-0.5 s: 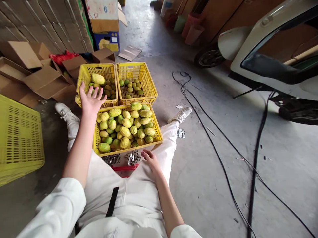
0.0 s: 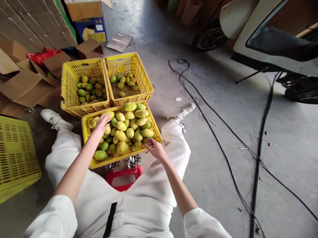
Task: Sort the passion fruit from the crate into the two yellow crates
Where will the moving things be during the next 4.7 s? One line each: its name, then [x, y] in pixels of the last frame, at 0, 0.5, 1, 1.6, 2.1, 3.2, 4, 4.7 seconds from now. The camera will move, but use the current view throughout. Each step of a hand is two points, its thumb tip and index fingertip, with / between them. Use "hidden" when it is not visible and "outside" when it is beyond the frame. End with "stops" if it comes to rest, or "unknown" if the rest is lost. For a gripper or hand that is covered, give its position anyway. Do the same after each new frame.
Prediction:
large bumpy yellow-green passion fruit: [130, 106] [130, 106] [130, 106] [131, 107] [114, 135] [102, 134] [106, 134] [104, 136]
large half-yellow, half-green passion fruit: [142, 113] [142, 113] [142, 113] [144, 126] [144, 139] [140, 141] [139, 139] [142, 135]
left hand: [109, 114]/[110, 115] [124, 128]/[126, 124] [131, 119]/[131, 112] [138, 109]/[134, 103] [113, 131]/[115, 131] [95, 140]/[98, 137] [97, 143]/[102, 136] [93, 142]/[100, 139]
right hand: [145, 145]/[144, 142] [144, 125]/[141, 124] [140, 123]/[135, 123] [147, 125]/[146, 121] [150, 134]/[143, 134] [146, 138]/[138, 138] [140, 142]/[133, 135] [146, 140]/[136, 135]

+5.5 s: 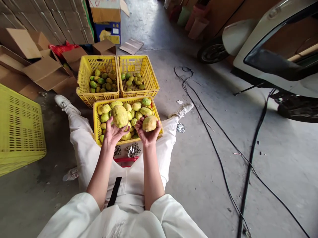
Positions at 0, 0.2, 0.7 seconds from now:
large bumpy yellow-green passion fruit: [120, 116] [127, 119] [124, 119]
left hand: [114, 116]/[120, 115] [121, 117]/[123, 117] [118, 118]/[121, 118]
right hand: [156, 121]/[149, 117] [155, 122]/[150, 118] [161, 121]/[158, 115]

